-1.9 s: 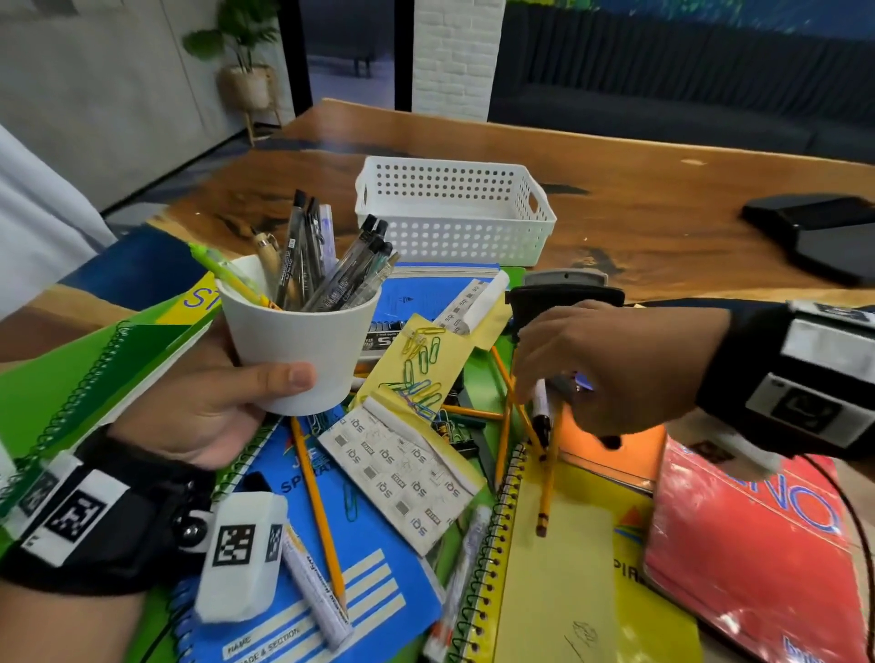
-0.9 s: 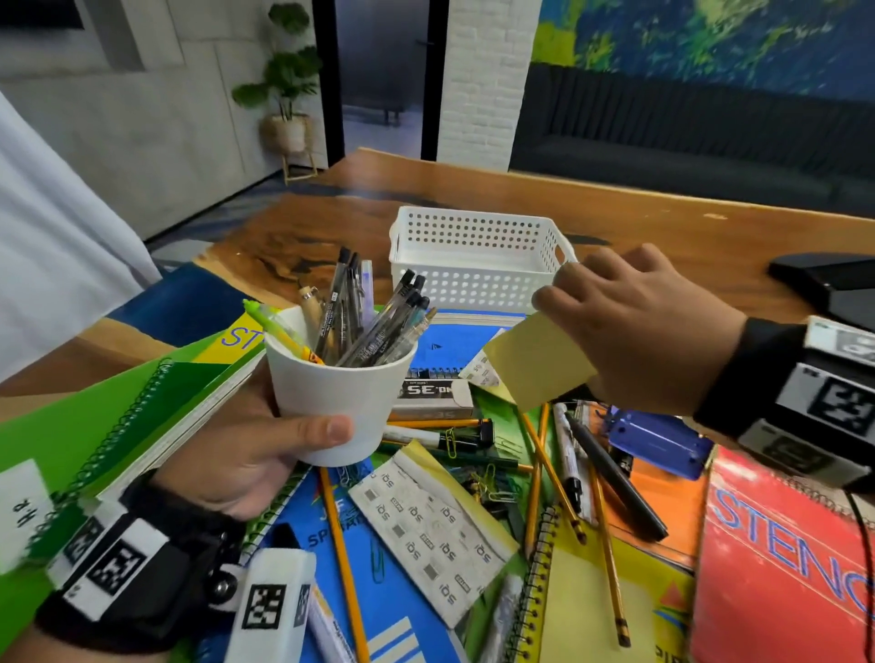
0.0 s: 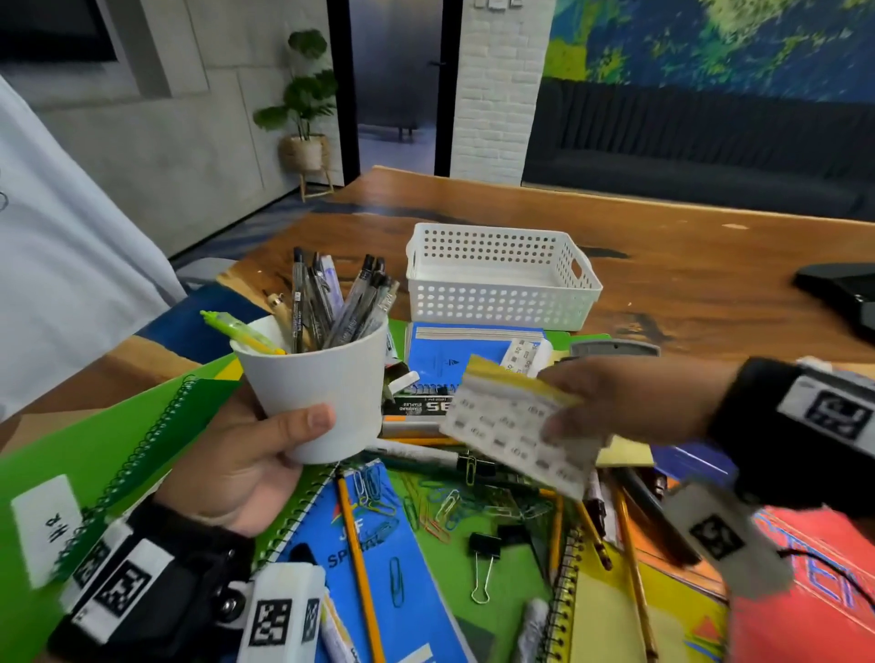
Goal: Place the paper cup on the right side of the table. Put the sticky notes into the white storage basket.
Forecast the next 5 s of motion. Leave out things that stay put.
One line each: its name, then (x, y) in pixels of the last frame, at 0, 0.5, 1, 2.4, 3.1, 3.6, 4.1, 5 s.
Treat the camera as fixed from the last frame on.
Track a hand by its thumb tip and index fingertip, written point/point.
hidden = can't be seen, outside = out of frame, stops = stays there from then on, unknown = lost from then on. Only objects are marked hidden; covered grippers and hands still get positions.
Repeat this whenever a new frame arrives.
white paper cup of pens: (317, 385) (324, 393) (526, 353) (719, 306) stops
yellow sticky note pad: (622, 448) (622, 448) (622, 448) (622, 448) (622, 448) (584, 439) (514, 267) hidden
sticky note pad with printed backing: (520, 427) (497, 476) (525, 555) (525, 555) (525, 555) (525, 555) (525, 555) hidden
red and white paper clip box: hidden hidden hidden (381, 370) (414, 378) (477, 482) (461, 487) (461, 487)
left hand: (343, 435)/(335, 351) (345, 436)/(336, 352) (498, 416)/(475, 321) (380, 405)/(403, 361) (422, 417)/(414, 356) (493, 519)/(454, 458) (453, 291)/(466, 285) (478, 265)/(446, 278)
right hand: (534, 432)/(540, 423) (511, 472)/(519, 466) (498, 408)/(527, 321) (668, 330)/(688, 307) (540, 540)/(528, 524) (575, 430)/(567, 408) (527, 240)/(536, 244) (609, 314)/(576, 276)

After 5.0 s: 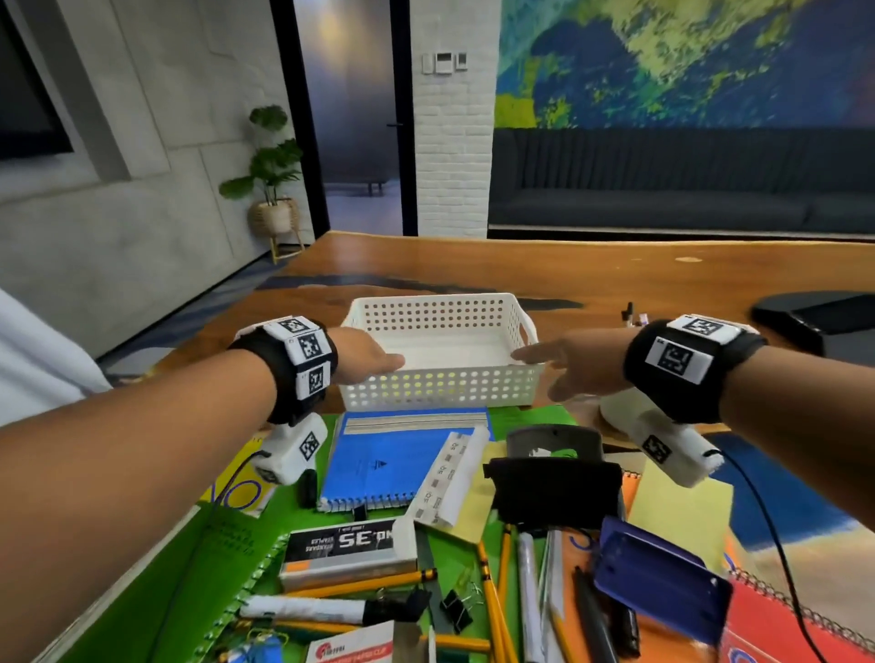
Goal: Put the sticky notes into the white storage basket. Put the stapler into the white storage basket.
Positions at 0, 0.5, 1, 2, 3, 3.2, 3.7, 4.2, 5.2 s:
sticky note pad with printed backing: hidden hidden hidden hidden outside outside (473, 414) (425, 372) hidden
left hand: (403, 352)/(376, 364) (400, 385)/(351, 388) (444, 505)/(400, 492) (461, 356)/(439, 350) outside outside (445, 386)/(455, 370) (397, 363)/(408, 364) outside/(405, 635)
right hand: (550, 394)/(512, 351) (543, 392)/(513, 369) (540, 395)/(515, 379) stops

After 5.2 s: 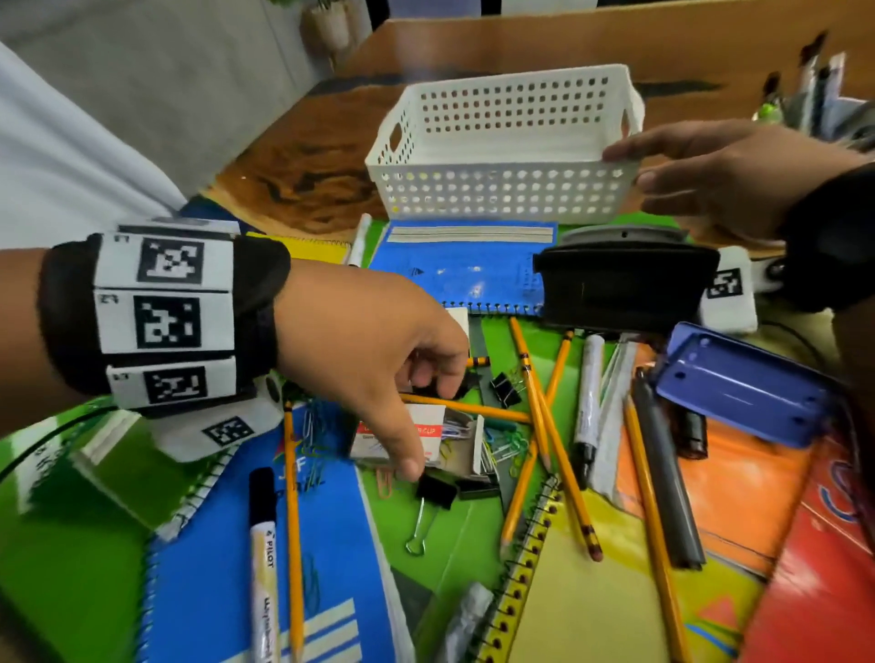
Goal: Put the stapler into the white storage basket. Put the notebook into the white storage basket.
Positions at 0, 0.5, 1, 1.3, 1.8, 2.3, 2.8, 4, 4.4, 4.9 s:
black and grey stapler: (623, 280) (623, 280) (617, 159) (576, 47) (605, 124) (618, 59) stops
small blue spiral notebook: (462, 267) (462, 267) (462, 267) (462, 267) (462, 267) (462, 267) (469, 261) outside outside outside
left hand: (430, 481)/(449, 398) (539, 323)/(510, 282) (574, 144)/(577, 139) (534, 54)/(535, 58) (592, 122)/(558, 188) (556, 333)/(608, 315) (471, 308)/(482, 222) outside (562, 42)/(566, 3) outside
right hand: (641, 183)/(608, 154) (640, 181)/(607, 151) (749, 15)/(624, 112) outside/(625, 134) (750, 7)/(620, 132) (723, 33)/(623, 131) (715, 39)/(621, 123) (638, 79)/(614, 39) outside (664, 79)/(639, 88)

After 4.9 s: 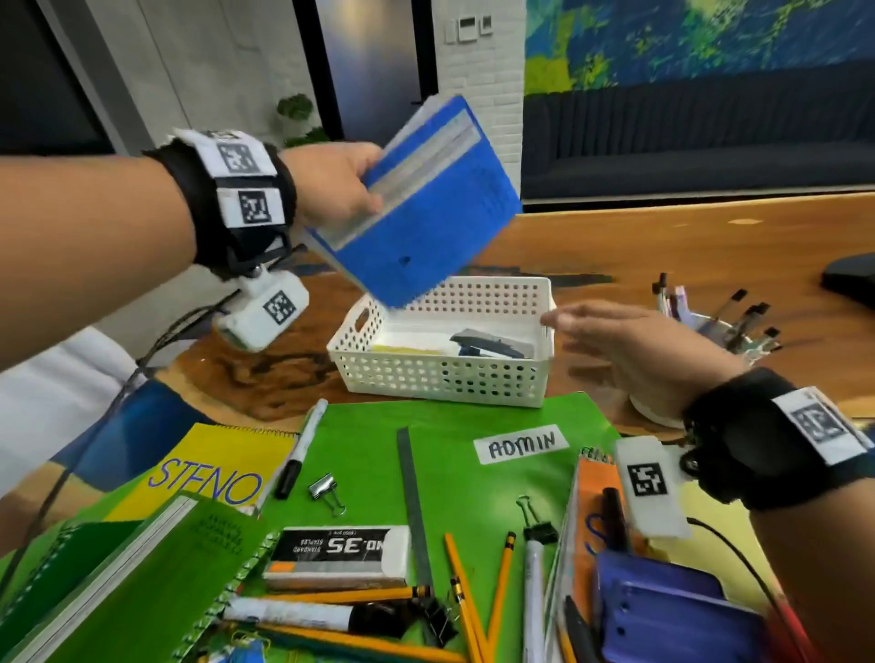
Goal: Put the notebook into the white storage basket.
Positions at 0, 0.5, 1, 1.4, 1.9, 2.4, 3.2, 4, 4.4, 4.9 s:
small blue spiral notebook: (417, 202) (468, 287) (462, 319) (463, 349) stops
light green spiral notebook: (157, 581) (157, 581) (157, 581) (157, 581) outside (79, 545) (447, 291) (489, 328) (481, 333) (444, 360)
white perforated storage basket: (444, 342) (445, 354) (439, 399) (448, 395) (453, 395) (444, 394) stops
left hand: (379, 213)/(396, 202) (438, 256)/(459, 259) (439, 288)/(459, 283) (435, 270)/(438, 254) (208, 567)/(260, 507) (256, 409)/(270, 410) (426, 240)/(460, 235) (481, 309)/(473, 277) (474, 330)/(484, 255) (491, 327)/(489, 316)
right hand: (552, 323)/(537, 320) (526, 373)/(532, 360) (538, 414)/(570, 413) (531, 410)/(571, 417) (532, 408)/(570, 416) (468, 408)/(480, 378) (549, 408)/(558, 369) (549, 409)/(555, 389) (549, 409)/(554, 388) (558, 415)/(573, 369)

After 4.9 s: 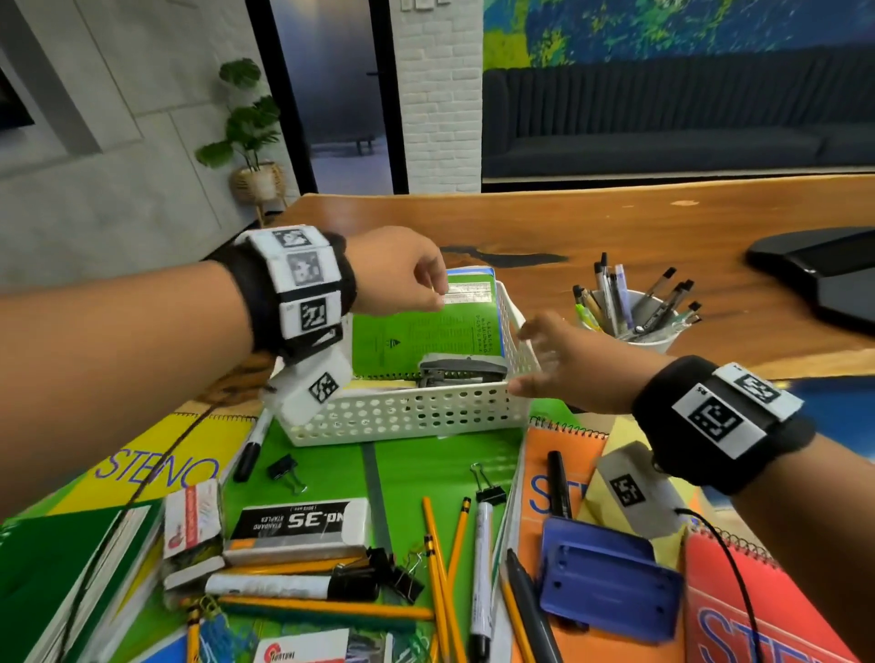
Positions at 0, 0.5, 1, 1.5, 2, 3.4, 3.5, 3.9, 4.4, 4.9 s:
yellow sticky note pad: (629, 499) (629, 499) (629, 499) (629, 499) (629, 499) (596, 465) (571, 392) (376, 319) (381, 389) (366, 388)
orange steno notebook: (581, 526) (588, 543) (414, 475) (310, 183) (425, 311) (386, 328) stops
left hand: (443, 305)/(442, 295) (413, 450)/(421, 444) (432, 462)/(438, 404) (315, 226)/(329, 197) (406, 279)/(422, 269) (410, 274)/(418, 238) (434, 259)/(438, 249) (376, 278)/(393, 278) (351, 387)/(373, 376) (409, 382)/(404, 376)
right hand: (505, 386)/(521, 343) (569, 429)/(577, 422) (442, 310)/(428, 296) (499, 340)/(494, 327) (509, 382)/(476, 371) (609, 429)/(603, 409) (583, 365)/(579, 350) (461, 328)/(464, 275) (478, 390)/(470, 352) (524, 398)/(528, 361)

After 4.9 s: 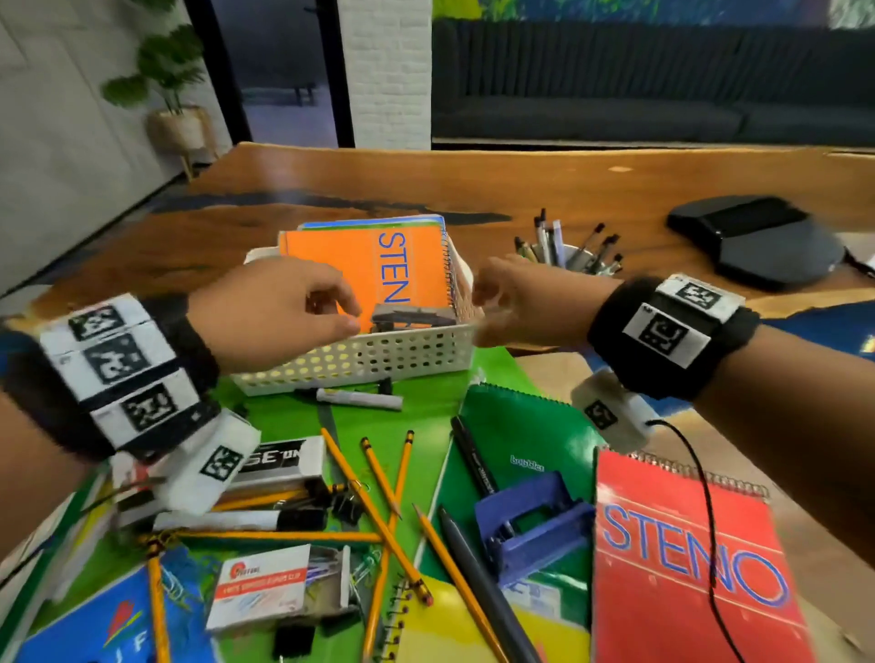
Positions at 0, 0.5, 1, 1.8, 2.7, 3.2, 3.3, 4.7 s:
red steno notebook: (690, 561) (692, 552) (446, 327) (368, 267) (376, 257) (370, 256) (369, 254) (445, 252)
dark green spiral notebook: (517, 478) (517, 478) (517, 478) (517, 478) (517, 478) (526, 458) (515, 443) (374, 272)
left hand: (360, 325)/(355, 320) (355, 436)/(371, 430) (399, 355)/(428, 297) (348, 244)/(356, 228) (366, 260)/(378, 193) (357, 253)/(355, 186) (352, 255)/(351, 189) (366, 268)/(374, 207)
right hand: (468, 338)/(472, 306) (629, 465)/(613, 440) (405, 185)/(376, 146) (472, 371)/(426, 306) (471, 352)/(472, 286) (507, 431)/(506, 385) (498, 409)/(496, 364) (432, 358)/(434, 298)

